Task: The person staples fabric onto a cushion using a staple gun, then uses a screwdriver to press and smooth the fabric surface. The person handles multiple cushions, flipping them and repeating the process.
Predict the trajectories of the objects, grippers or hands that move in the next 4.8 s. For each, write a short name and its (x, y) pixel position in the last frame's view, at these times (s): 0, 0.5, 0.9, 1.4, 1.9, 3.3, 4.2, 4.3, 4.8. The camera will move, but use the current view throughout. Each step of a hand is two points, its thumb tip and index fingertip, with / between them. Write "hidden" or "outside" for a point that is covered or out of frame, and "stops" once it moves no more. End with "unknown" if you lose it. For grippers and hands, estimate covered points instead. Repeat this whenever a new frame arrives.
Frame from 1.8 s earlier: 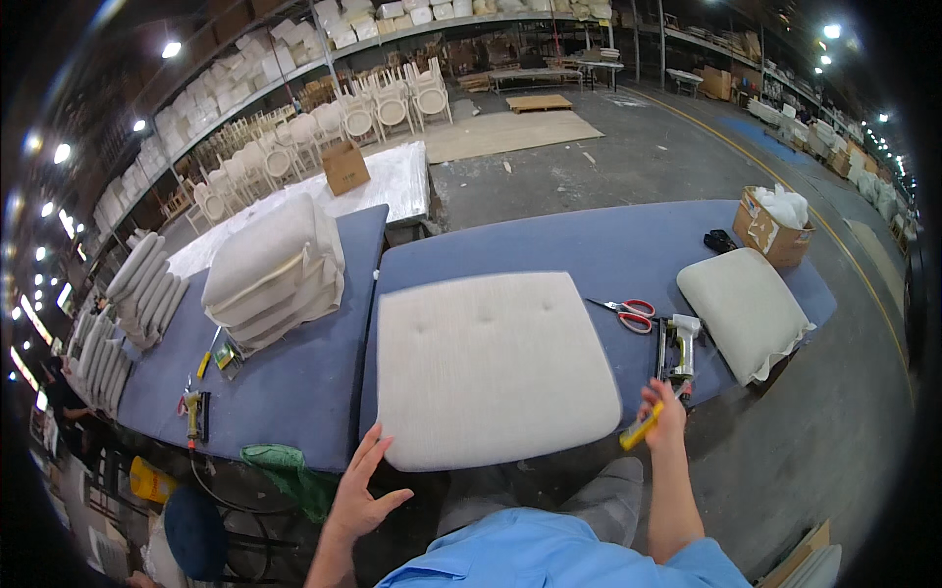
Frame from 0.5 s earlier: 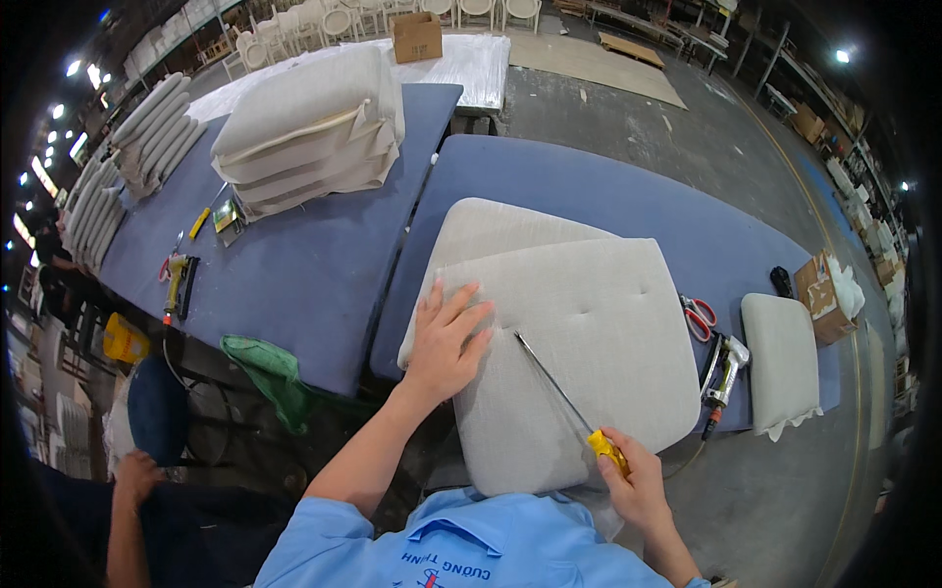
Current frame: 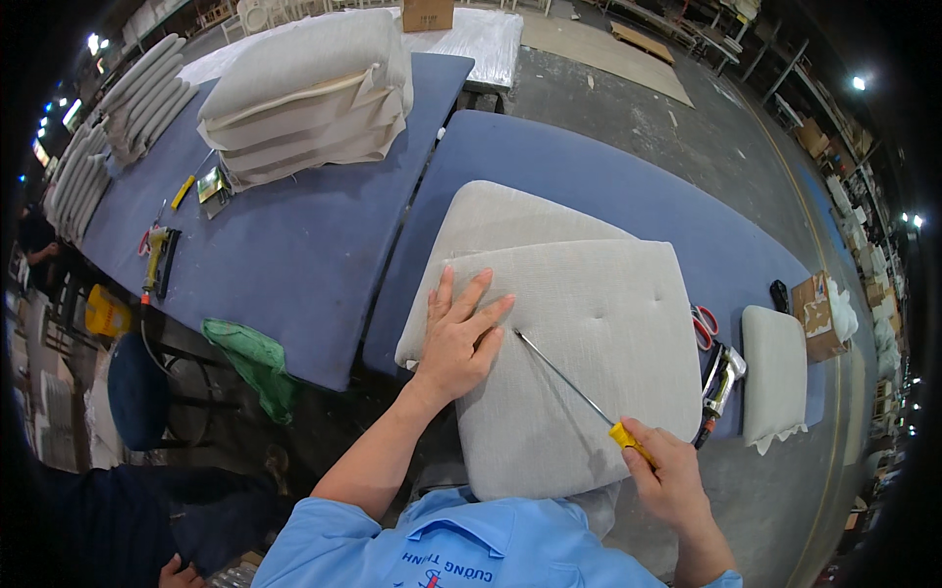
yellow-handled screwdriver: (606, 420) (615, 402) (610, 397) (587, 421) (611, 412) (593, 416) (585, 430) (575, 436) (570, 442)
right hand: (628, 454)/(628, 421) (647, 445)/(645, 404) (646, 445)/(641, 400) (604, 462)/(605, 431) (637, 456)/(636, 417) (612, 456)/(614, 421) (602, 470)/(607, 436) (592, 474)/(595, 444) (595, 471)/(582, 452)

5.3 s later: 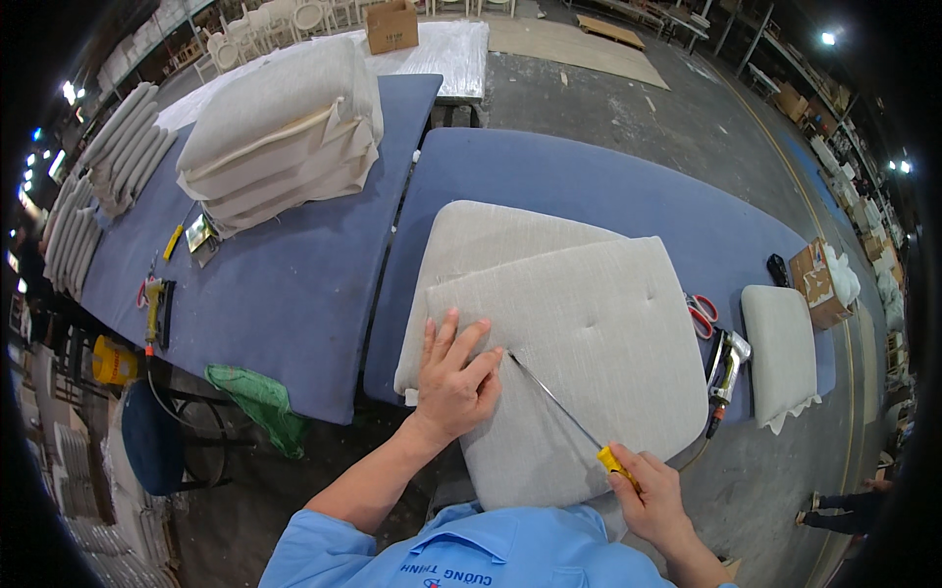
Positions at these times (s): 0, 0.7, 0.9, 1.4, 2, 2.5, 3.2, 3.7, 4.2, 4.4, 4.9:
yellow-handled screwdriver: (592, 440) (577, 446) (573, 450) (578, 439) (572, 439) (558, 483) (634, 420) (660, 408) (676, 391) stops
left hand: (488, 369)/(496, 357) (487, 371)/(496, 358) (488, 368)/(496, 357) (487, 366)/(495, 354) (488, 366)/(504, 344) (452, 426)/(455, 414) (527, 381)/(530, 363) (577, 376)/(576, 336) stops
right hand: (612, 479)/(614, 445) (608, 465)/(586, 455) (602, 468)/(579, 461) (607, 458)/(593, 453) (598, 452)/(574, 458) (592, 493)/(572, 492) (643, 461)/(649, 433) (672, 444)/(678, 411) (699, 427)/(698, 394) (702, 425)/(700, 393) (704, 420)/(701, 388)

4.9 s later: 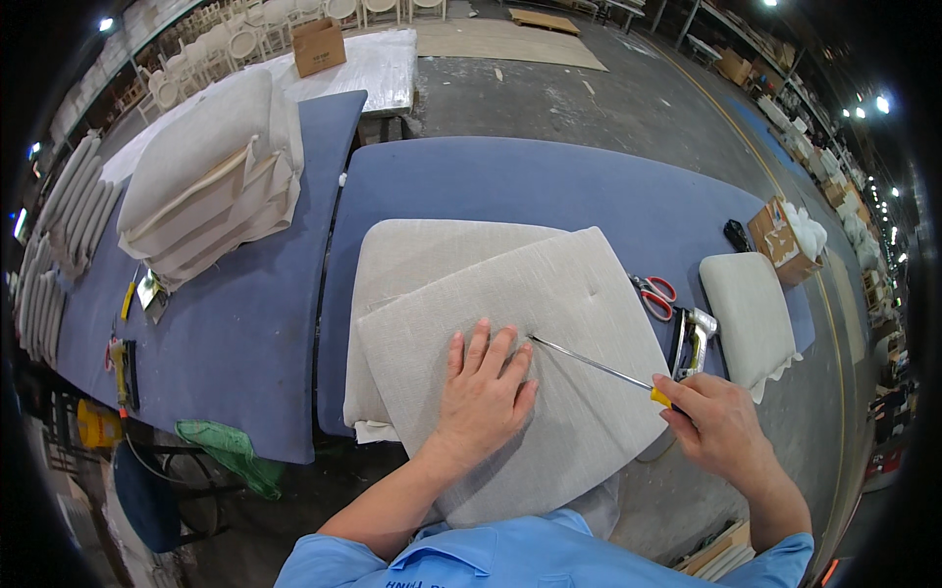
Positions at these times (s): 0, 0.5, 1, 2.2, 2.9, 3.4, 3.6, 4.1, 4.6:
yellow-handled screwdriver: (639, 384) (637, 374) (605, 418) (623, 403) (624, 405) (616, 409) (597, 425) (603, 418) (605, 410)
right hand: (669, 414)/(660, 382) (680, 401)/(658, 371) (619, 452)/(621, 418) (647, 441)/(645, 405) (648, 439)/(647, 405) (635, 450)/(636, 413) (609, 460)/(616, 428) (619, 454)/(622, 421) (622, 448)/(627, 416)

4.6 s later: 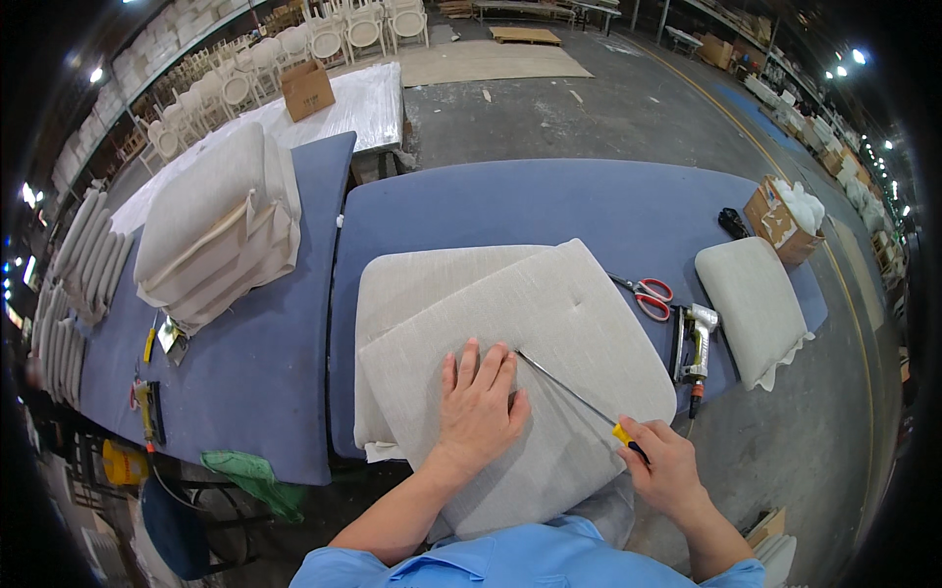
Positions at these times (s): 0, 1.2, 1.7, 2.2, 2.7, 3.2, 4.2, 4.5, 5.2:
yellow-handled screwdriver: (602, 416) (588, 415) (575, 455) (531, 501) (637, 421) (654, 387) (666, 349) (665, 348) (653, 363)
left hand: (518, 396)/(507, 357) (518, 381)/(515, 346) (489, 388)/(494, 376) (403, 488)/(409, 484) (404, 426)/(399, 419) (570, 340)/(565, 306) (574, 342)/(573, 312) stops
right hand: (623, 452)/(624, 420) (607, 434)/(607, 434) (602, 465)/(581, 476) (564, 522)/(557, 493) (639, 454)/(651, 438) (665, 418)/(666, 397) (692, 376)/(683, 347) (684, 371)/(674, 343) (669, 379)/(662, 358)

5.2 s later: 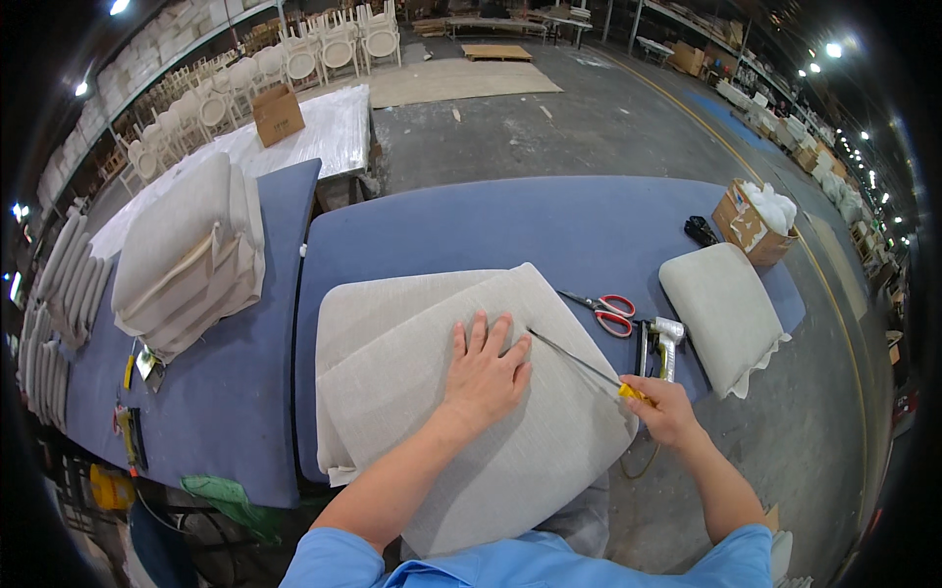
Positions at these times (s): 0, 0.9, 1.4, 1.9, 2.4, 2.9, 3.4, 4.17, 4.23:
yellow-handled screwdriver: (611, 381) (616, 382) (610, 376) (609, 382) (606, 379) (605, 375) (596, 408) (612, 423) (638, 388)
left hand: (524, 366)/(523, 337) (520, 366)/(516, 332) (518, 364)/(514, 332) (520, 364)/(518, 331) (520, 364)/(517, 331) (521, 359)/(518, 320) (513, 356)/(512, 346) (329, 506)/(329, 488) (328, 476)/(331, 464)
right hand: (629, 395)/(621, 375) (636, 403)/(628, 384) (630, 396)/(621, 375) (631, 382)/(618, 392) (626, 382)/(623, 390) (623, 383)/(623, 386) (619, 415)/(611, 416) (593, 450)/(601, 441) (610, 419)/(617, 416)

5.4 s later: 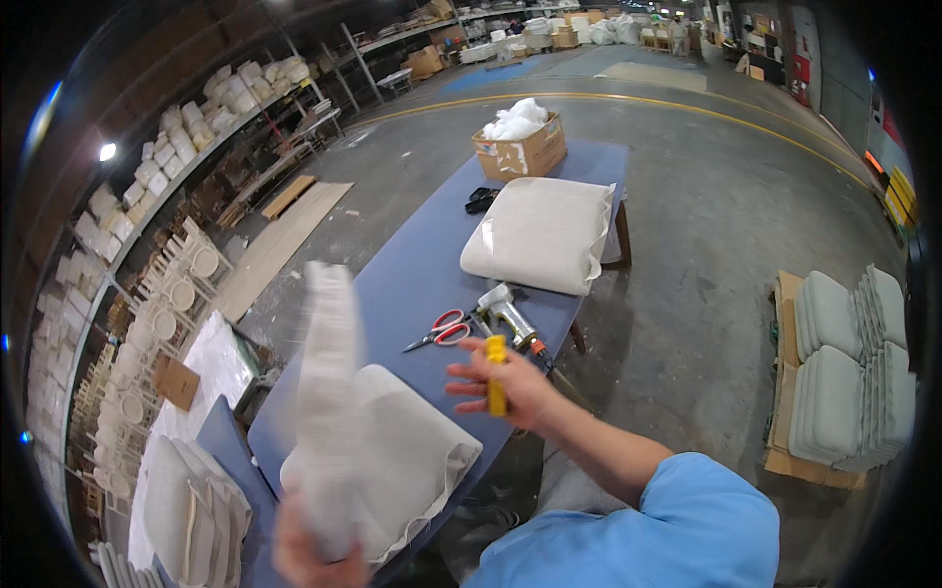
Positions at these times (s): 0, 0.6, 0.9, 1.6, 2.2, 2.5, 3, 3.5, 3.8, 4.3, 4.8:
yellow-handled screwdriver: (495, 362) (532, 393) (516, 401) (648, 334) (629, 243) (654, 292) (474, 374) (433, 392) (464, 421) (476, 447) (325, 482)
light grey fabric cushion: (330, 404) (421, 456) (422, 460) (527, 334) (539, 232) (531, 236) stops
light grey fabric cushion: (400, 456) (400, 456) (400, 456) (400, 456) (400, 456) (400, 456) (374, 473) (333, 493) (310, 507) (304, 514) (295, 490)
left hand: (335, 528)/(290, 497) (338, 543)/(331, 537) (349, 555)/(365, 550) (405, 380)/(424, 386) (486, 298)/(488, 292) (513, 526)/(520, 521) (357, 572)/(370, 566) (252, 542)/(268, 533) (223, 554)/(238, 552) (248, 581)/(252, 557) (227, 560)/(218, 518)
right hand: (474, 357)/(467, 346) (517, 421)/(515, 407) (496, 430)/(497, 425) (622, 349)/(621, 338) (622, 240)/(622, 243) (637, 273)/(641, 266) (471, 403)/(470, 397) (438, 427)/(438, 417) (459, 461)/(456, 446) (474, 478)/(471, 466) (339, 522)/(339, 513)

